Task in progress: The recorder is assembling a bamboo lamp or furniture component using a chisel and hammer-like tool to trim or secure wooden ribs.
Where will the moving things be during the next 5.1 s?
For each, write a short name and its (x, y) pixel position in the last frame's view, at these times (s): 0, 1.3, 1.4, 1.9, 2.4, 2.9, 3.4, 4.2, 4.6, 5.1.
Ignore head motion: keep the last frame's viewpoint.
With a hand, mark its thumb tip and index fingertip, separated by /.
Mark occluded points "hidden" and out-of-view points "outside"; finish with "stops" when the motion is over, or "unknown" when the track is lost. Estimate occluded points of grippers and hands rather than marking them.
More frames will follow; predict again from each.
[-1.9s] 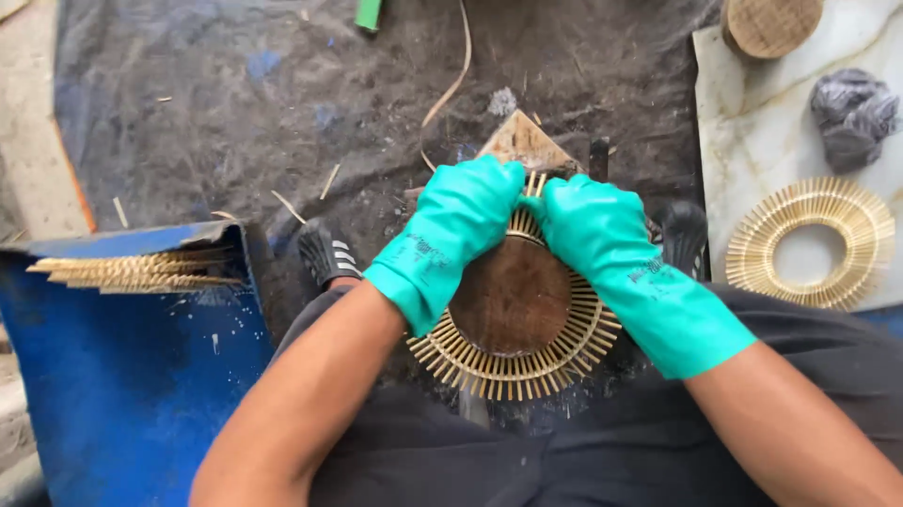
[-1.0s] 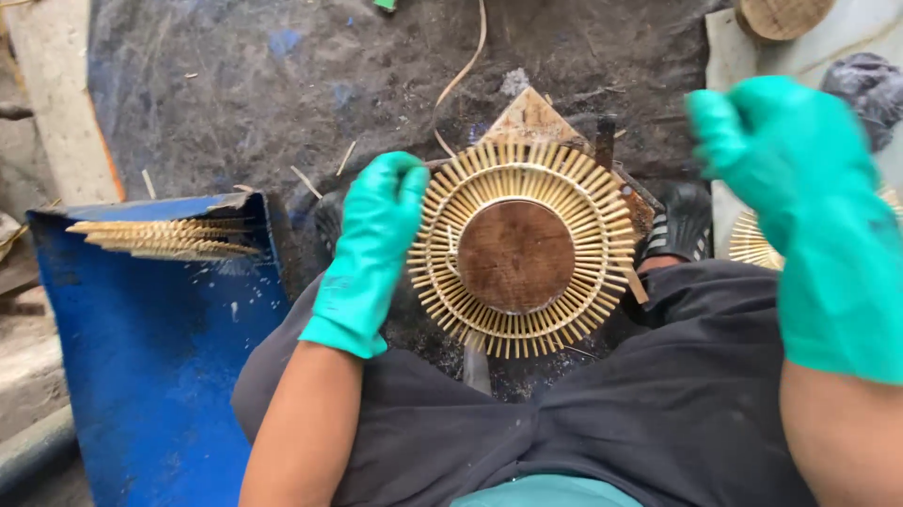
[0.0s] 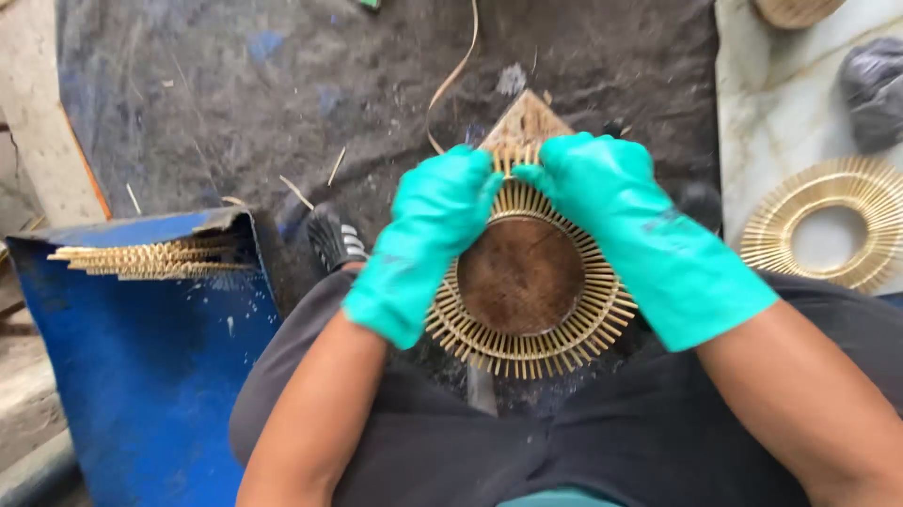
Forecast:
spoked bamboo ring on round wooden form: (519, 272) (513, 249) (510, 250) (516, 259) (520, 247) (511, 272) (501, 293) stops
flat bamboo stick chisel: (646, 302) (646, 302) (646, 302) (646, 302) (635, 210) (637, 222) (558, 287) (534, 377) (549, 382) (576, 305)
long dark metal knife: (604, 141) (604, 141) (604, 141) (604, 141) (604, 141) (573, 163) (528, 193) (631, 207) (657, 264) (665, 229)
left hand: (497, 179)/(479, 176) (494, 260)/(447, 167) (511, 263)/(461, 164) (511, 269)/(445, 180) (433, 275)/(380, 233) (458, 261)/(416, 215) (601, 321)/(577, 245) (510, 292)/(520, 283) (545, 385)/(572, 369) (550, 316)/(556, 280)
right hand: (531, 165)/(573, 161) (591, 224)/(617, 236) (578, 215)/(604, 221) (625, 179)/(635, 194) (616, 229)/(667, 194) (617, 253)/(658, 231) (580, 302)/(619, 297) (647, 310)/(652, 299) (595, 356)/(578, 321) (611, 309)/(605, 293)

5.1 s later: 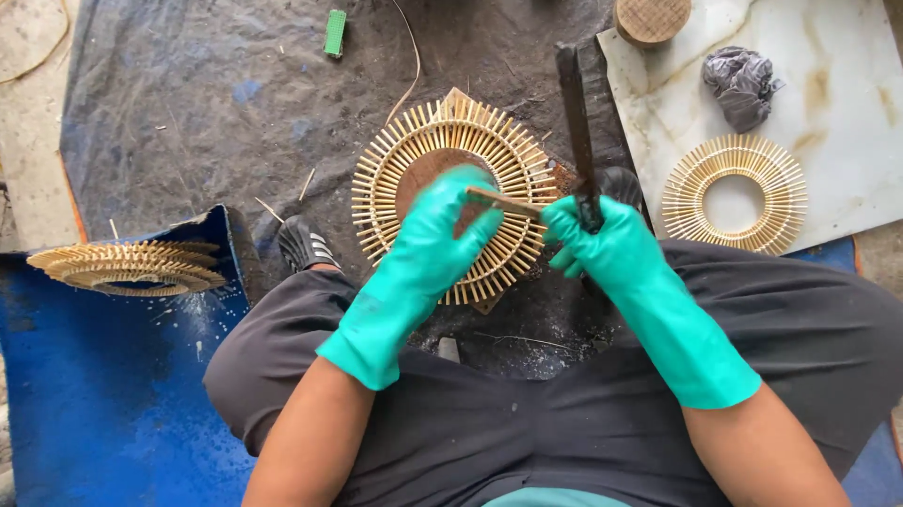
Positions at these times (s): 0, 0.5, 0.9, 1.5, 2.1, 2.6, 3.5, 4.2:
flat bamboo stick chisel: (519, 208) (568, 182) (566, 190) (562, 197) (564, 201) (555, 275) (580, 196) (565, 215)
long dark metal knife: (578, 141) (597, 136) (587, 144) (596, 162) (614, 180) (701, 278) (686, 178) (628, 189)
left hand: (498, 216)/(502, 196) (477, 227)/(441, 152) (478, 233)/(456, 148) (483, 237)/(451, 151) (470, 242)/(458, 164) (469, 238)/(451, 163) (467, 244)/(452, 177) (467, 247)/(459, 172)
right hand: (553, 219)/(551, 217) (598, 187)/(619, 185) (589, 195)/(607, 198) (589, 201)/(616, 202) (594, 198)/(622, 198) (612, 256)/(599, 240) (625, 193)/(636, 194) (586, 209)/(603, 210)

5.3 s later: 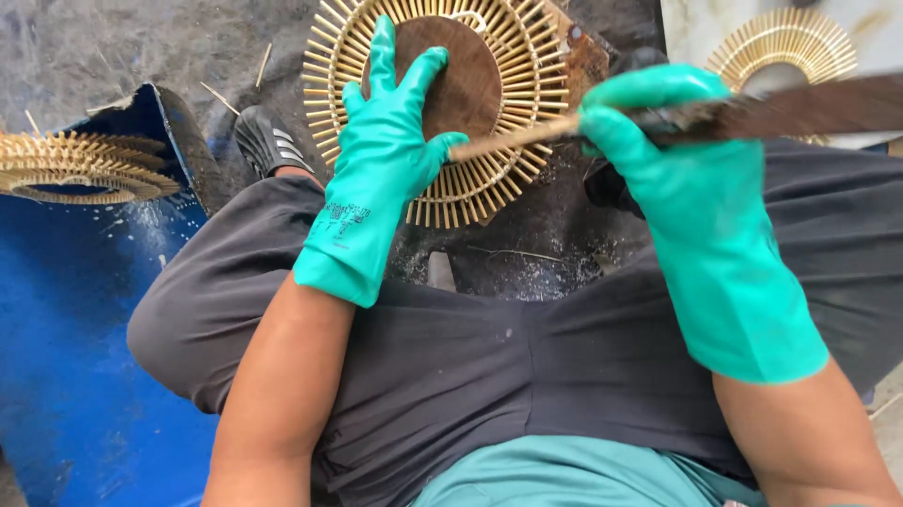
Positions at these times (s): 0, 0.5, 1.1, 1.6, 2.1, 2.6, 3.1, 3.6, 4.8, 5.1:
flat bamboo stick chisel: (536, 135) (532, 149) (581, 91) (587, 88) (591, 77) (579, 90) (579, 78) (537, 223) (561, 215) (607, 219)
long dark metal knife: (734, 118) (715, 146) (742, 89) (690, 66) (696, 56) (664, 63) (666, 55) (596, 306) (609, 274) (636, 270)
left hand: (459, 147)/(440, 52) (458, 147)/(445, 48) (424, 138)/(467, 71) (462, 150)/(449, 46) (459, 150)/(458, 50) (461, 150)/(459, 55) (457, 153)/(465, 56) (475, 134)/(450, 38) (461, 155)/(472, 61) (448, 159)/(472, 75)
right hand: (595, 124)/(605, 117) (584, 136)/(595, 124) (640, 88)/(650, 82) (625, 86)/(644, 93) (630, 75)/(645, 78) (611, 86)/(632, 95) (617, 77)/(640, 82) (578, 225)/(559, 202) (597, 204)/(565, 190) (612, 195)/(573, 187)

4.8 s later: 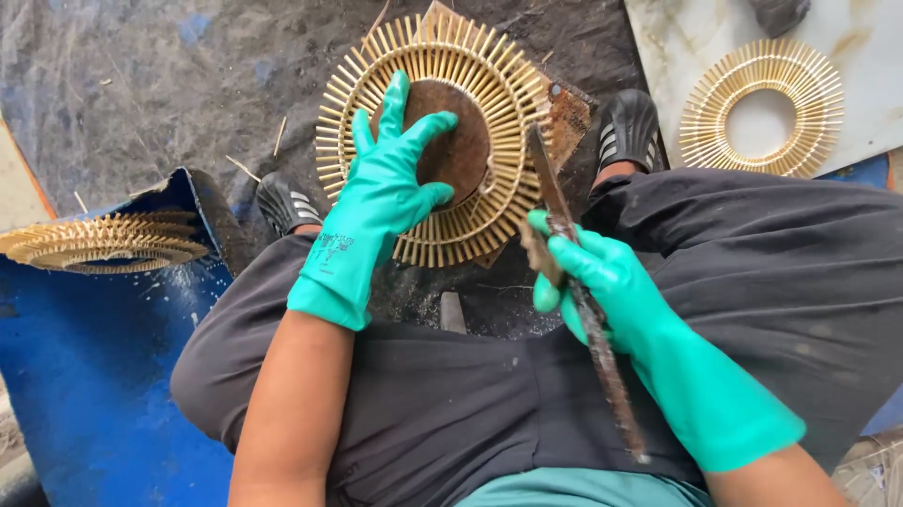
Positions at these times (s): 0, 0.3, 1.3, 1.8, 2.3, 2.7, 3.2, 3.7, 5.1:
spoked bamboo ring on round wooden form: (432, 141) (429, 145) (429, 142) (428, 143) (429, 146) (432, 141) (441, 145) (440, 148) (438, 163)
flat bamboo stick chisel: (538, 251) (576, 253) (550, 134) (543, 250) (542, 253) (554, 134) (557, 132) (546, 141) (510, 242)
long dark metal knife: (586, 303) (606, 299) (621, 118) (588, 314) (608, 311) (624, 100) (627, 114) (609, 112) (657, 247)
left hand: (447, 202)/(450, 122) (436, 206)/(452, 133) (452, 207)/(444, 118) (454, 200)/(436, 111) (450, 206)/(448, 119) (460, 207)/(441, 120) (457, 209)/(453, 124) (461, 211)/(444, 126) (452, 218)/(449, 141)
right hand: (567, 240)/(541, 228) (575, 233)/(546, 226) (576, 123)/(604, 126) (555, 246)/(522, 258) (579, 228)/(559, 248) (589, 124)/(622, 119) (582, 130)/(609, 125) (572, 134)/(596, 122) (541, 226)/(557, 216)

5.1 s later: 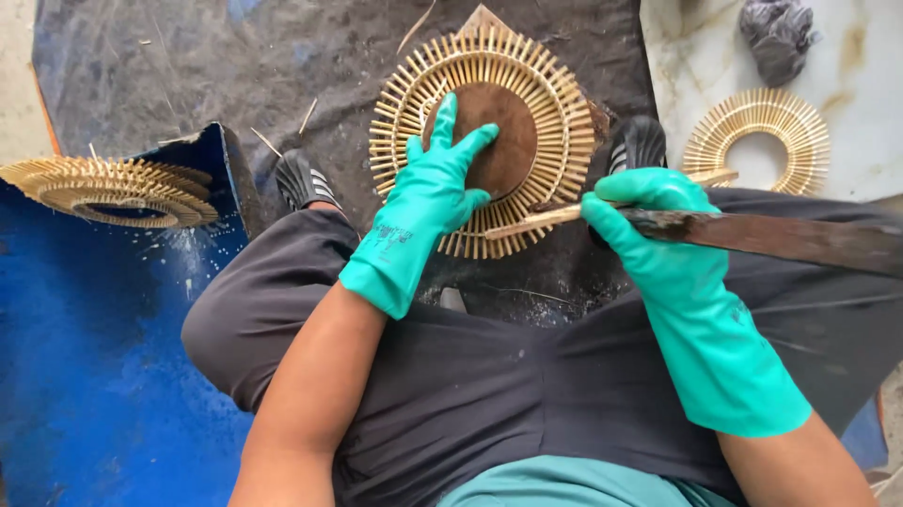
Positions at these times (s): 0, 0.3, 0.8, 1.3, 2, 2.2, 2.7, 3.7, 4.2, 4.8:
spoked bamboo ring on round wooden form: (480, 141) (486, 133) (478, 131) (484, 122) (482, 117) stops
flat bamboo stick chisel: (557, 217) (578, 187) (603, 125) (584, 135) (584, 132) (582, 134) (588, 124) (590, 121) (582, 135) (584, 127)
long dark metal knife: (705, 230) (728, 203) (683, 105) (655, 110) (655, 108) (651, 110) (660, 98) (664, 101) (654, 110) (656, 104)
left hand: (485, 197)/(494, 120) (461, 199)/(496, 137) (469, 195)/(481, 127) (503, 182)/(484, 93) (504, 174)/(482, 87) (501, 176)/(482, 87) (498, 174)/(490, 90) stops
right hand: (591, 203)/(607, 195) (613, 182)/(632, 170) (635, 115)/(652, 125) (608, 127)/(632, 134) (610, 120)/(636, 122) (607, 124)/(631, 130) (613, 112)/(637, 119) (616, 110)/(640, 118) (606, 123)/(627, 126) (606, 112)/(629, 117)

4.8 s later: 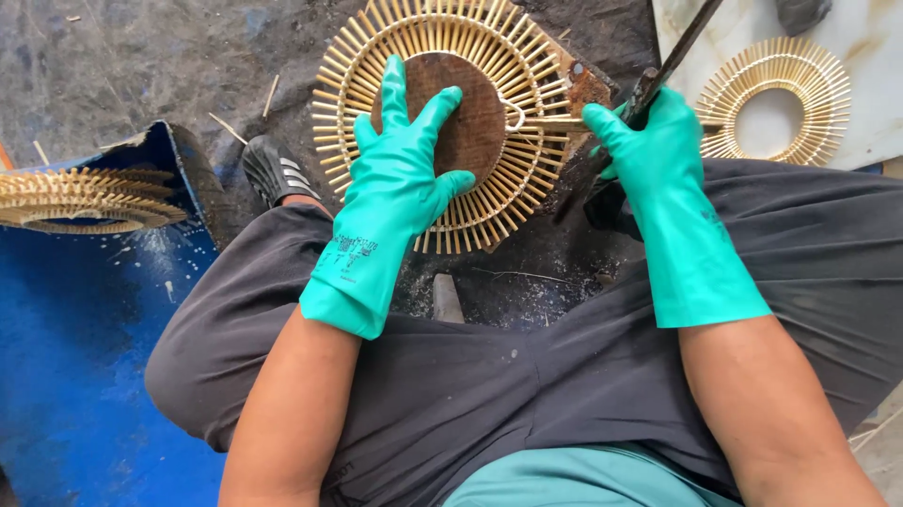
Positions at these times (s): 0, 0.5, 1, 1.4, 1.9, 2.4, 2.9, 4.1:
flat bamboo stick chisel: (564, 124) (593, 135) (559, 281) (578, 288) (579, 104) (600, 144) (554, 281) (593, 109)
long dark metal knife: (645, 96) (661, 117) (605, 316) (616, 306) (663, 69) (655, 177) (586, 300) (684, 65)
left hand: (467, 189)/(455, 93) (467, 184)/(451, 90) (469, 181)/(445, 88) (466, 181)/(446, 88) (465, 185)/(441, 88) (469, 187)/(443, 89) (477, 173)/(430, 82) (482, 186)/(439, 88)
right hand: (587, 107)/(615, 109) (633, 114)/(649, 107) (584, 248)/(558, 228) (588, 233)/(554, 218) (611, 99)/(663, 83) (641, 116)/(615, 128) (587, 252)/(548, 246) (626, 95)/(668, 92)

